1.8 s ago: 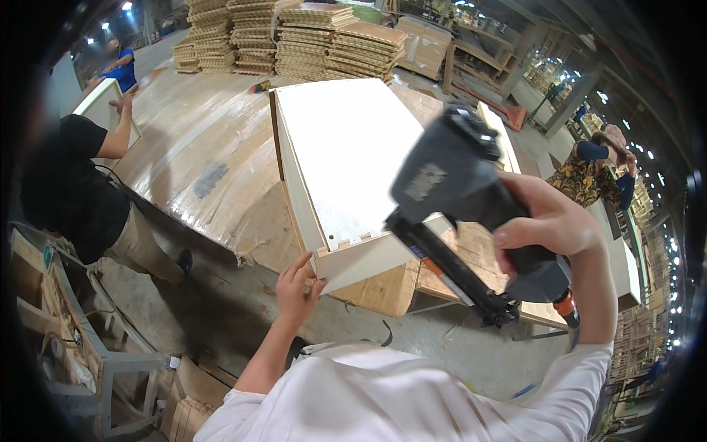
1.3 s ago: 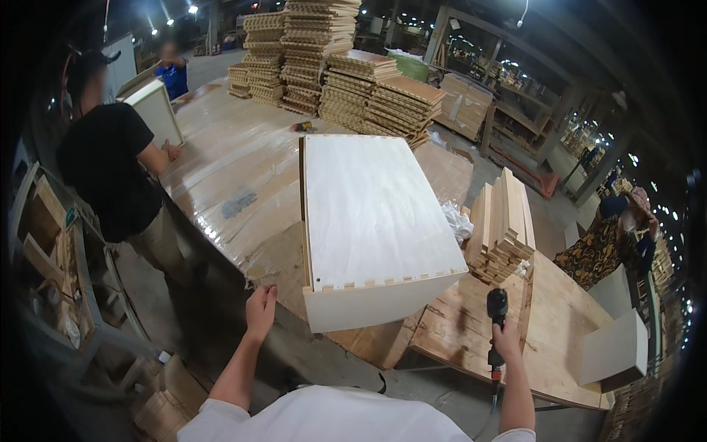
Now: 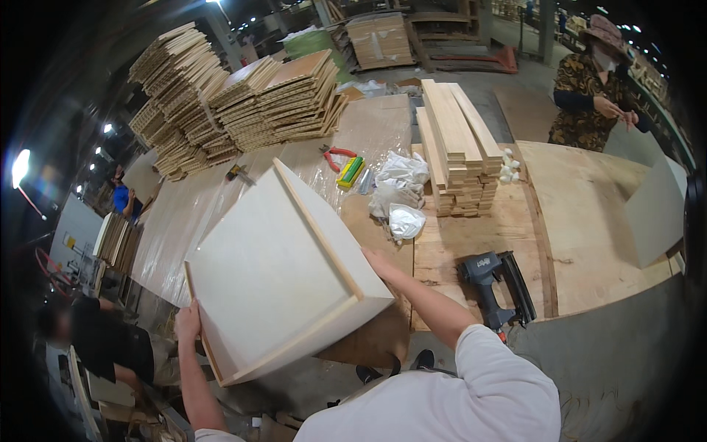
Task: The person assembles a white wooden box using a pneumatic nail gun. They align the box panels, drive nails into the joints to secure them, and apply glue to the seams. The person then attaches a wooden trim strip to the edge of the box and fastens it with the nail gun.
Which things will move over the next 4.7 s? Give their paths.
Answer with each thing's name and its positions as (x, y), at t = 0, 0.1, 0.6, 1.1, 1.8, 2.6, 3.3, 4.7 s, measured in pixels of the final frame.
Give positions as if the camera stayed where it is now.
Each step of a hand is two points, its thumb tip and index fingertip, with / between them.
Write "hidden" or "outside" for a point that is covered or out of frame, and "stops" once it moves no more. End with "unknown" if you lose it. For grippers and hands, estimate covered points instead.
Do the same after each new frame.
white wooden drawer box: (282, 276) (288, 282) (292, 282) (271, 294) (259, 290) (283, 289) (288, 280) (292, 283)
white plastic glue bag: (405, 221) (405, 221) (407, 223) (306, 283) (229, 346) (356, 259) (425, 232) (409, 220)
left hand: (192, 295)/(191, 310) (199, 298)/(197, 314) (203, 316)/(213, 316) (218, 352)/(225, 339) (222, 365)/(226, 344) (215, 379)/(208, 353) (262, 354)/(256, 338) (271, 268)/(233, 238)
right hand: (360, 248)/(365, 256) (379, 236)/(389, 237) (424, 215)/(415, 207) (313, 256)/(305, 244) (233, 347)/(229, 336) (347, 260)/(359, 244) (427, 215)/(419, 218) (357, 254)/(342, 208)

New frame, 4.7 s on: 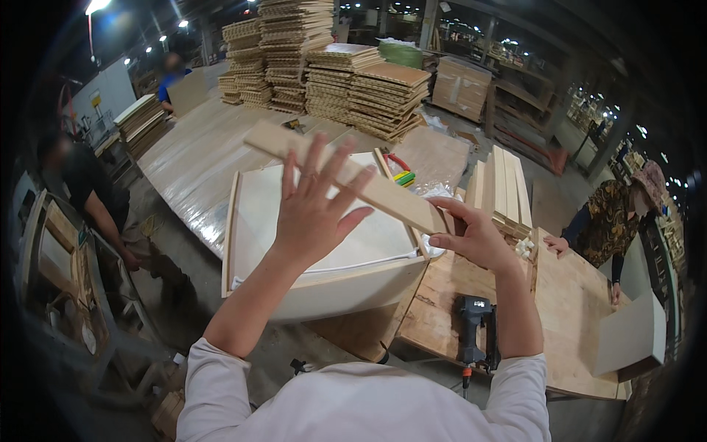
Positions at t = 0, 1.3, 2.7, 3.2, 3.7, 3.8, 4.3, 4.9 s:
white wooden drawer box: (329, 245) (329, 245) (317, 235) (335, 226) stops
grey pneumatic nail gun: (476, 329) (476, 329) (486, 315) (429, 303) (415, 304) (416, 304) (415, 303) (437, 293)
wooden trim strip: (351, 177) (314, 267) (305, 270) (317, 266) (321, 268) (320, 268) (321, 267) (361, 245)
left hand: (362, 208)/(363, 162) (324, 280)/(313, 252) (348, 289)/(357, 271) (343, 285)/(344, 267) (346, 288)/(345, 269) (346, 288)/(345, 269) (346, 283)/(347, 265) (393, 246)/(402, 229)
right hand: (432, 235)/(434, 197) (357, 269)/(345, 254) (482, 328)/(492, 310) (450, 315)/(434, 306) (435, 317)/(423, 311) (436, 317)/(424, 312) (433, 320)/(433, 326) (435, 309)/(431, 313)

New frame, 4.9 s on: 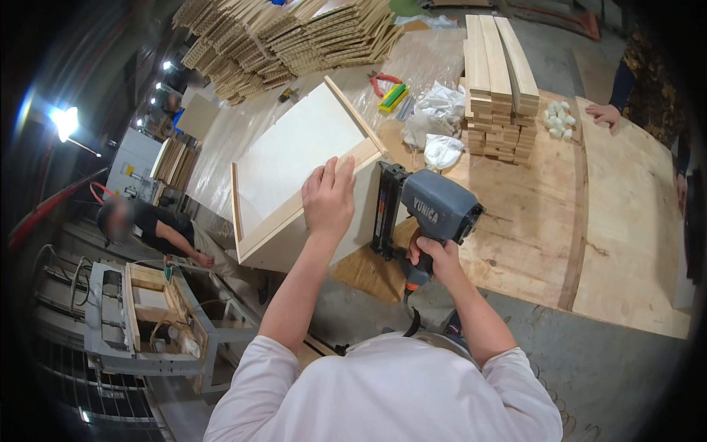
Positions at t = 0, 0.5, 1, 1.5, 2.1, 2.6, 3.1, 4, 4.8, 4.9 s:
white wooden drawer box: (309, 179) (313, 183) (312, 186) (314, 186) (310, 191) (303, 194) (298, 195) (302, 199) (298, 208) (302, 203)
grey pneumatic nail gun: (425, 215) (424, 210) (383, 239) (375, 242) (354, 262) (331, 285) (329, 284) (367, 321) (366, 303) (377, 309)
wooden trim strip: (312, 194) (310, 196) (306, 195) (308, 191) (301, 198) (289, 209) (287, 209) (311, 202) (317, 204) (323, 202)
left hand: (352, 181)/(351, 160) (357, 170)/(356, 151) (311, 213)/(310, 195) (318, 210)/(315, 189) (285, 242)/(283, 225) (278, 258)/(269, 237) (280, 255)/(270, 236) (286, 233)/(272, 222) (314, 243)/(299, 234) (309, 238)/(297, 232)
right hand: (417, 238)/(416, 243) (409, 233)/(411, 236) (379, 253)/(378, 259) (374, 259)/(370, 263) (348, 276)/(347, 277) (324, 306)/(327, 304) (319, 306)/(322, 304) (339, 334)/(344, 318) (343, 322)/(349, 314) (351, 326)/(357, 321)

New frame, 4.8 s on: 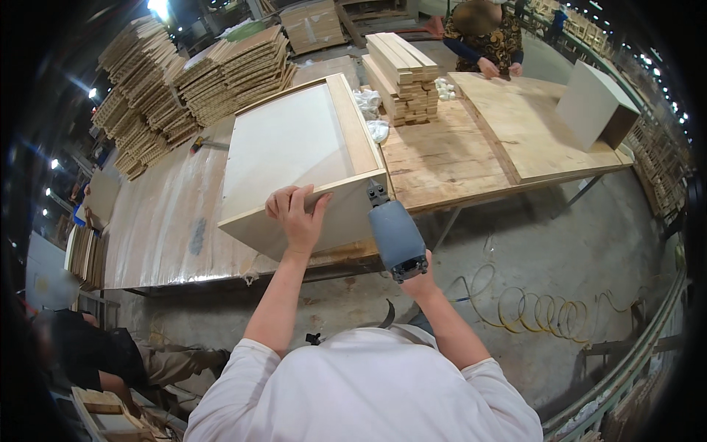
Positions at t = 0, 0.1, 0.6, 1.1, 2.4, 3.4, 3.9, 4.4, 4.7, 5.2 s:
white wooden drawer box: (304, 166) (306, 162) (286, 169) (273, 179) (373, 123) (555, 106) (529, 78) stops
grey pneumatic nail gun: (395, 234) (406, 236) (455, 175) (437, 159) hidden (440, 160) stops
wooden trim strip: (351, 124) (355, 122) (310, 153) (288, 164) (450, 219) (567, 113) (551, 69) stops
left hand: (327, 195)/(313, 188) (320, 194)/(308, 190) (229, 228)/(219, 231) (231, 239)/(242, 239) (301, 258)/(278, 231) (521, 84)/(508, 81) (405, 184)/(401, 181) (325, 295)/(322, 296) (341, 358)/(337, 360) (356, 317)/(352, 319)
right hand: (388, 261)/(391, 246) (396, 262)/(399, 250) (440, 185)/(459, 159) (432, 169)/(430, 151) unknown

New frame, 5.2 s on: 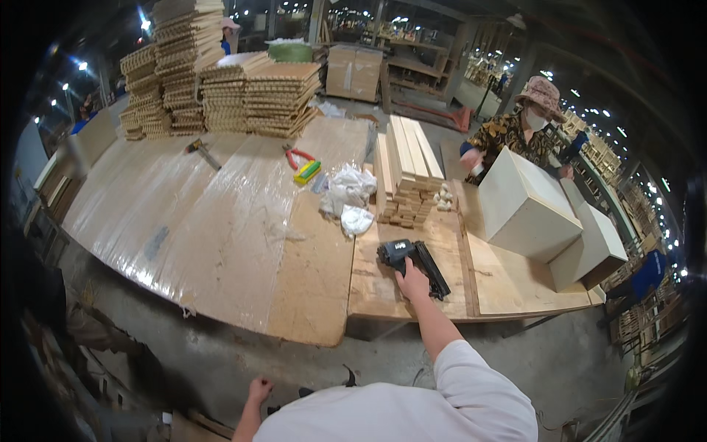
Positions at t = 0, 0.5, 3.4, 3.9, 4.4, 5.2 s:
left hand: (275, 382)/(271, 382) (305, 409)/(299, 407) unknown

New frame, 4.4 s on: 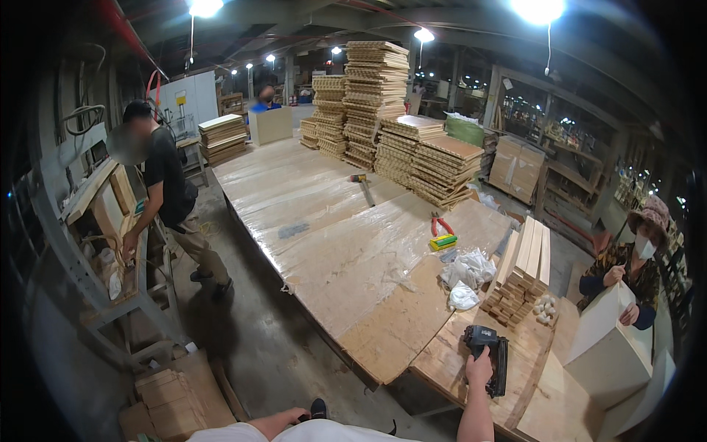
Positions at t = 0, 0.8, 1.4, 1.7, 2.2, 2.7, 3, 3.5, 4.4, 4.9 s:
grey pneumatic nail gun: (485, 357) (485, 356) (484, 356) (483, 356) (487, 357) (487, 351) (488, 352) (486, 351) (488, 352) (477, 338)

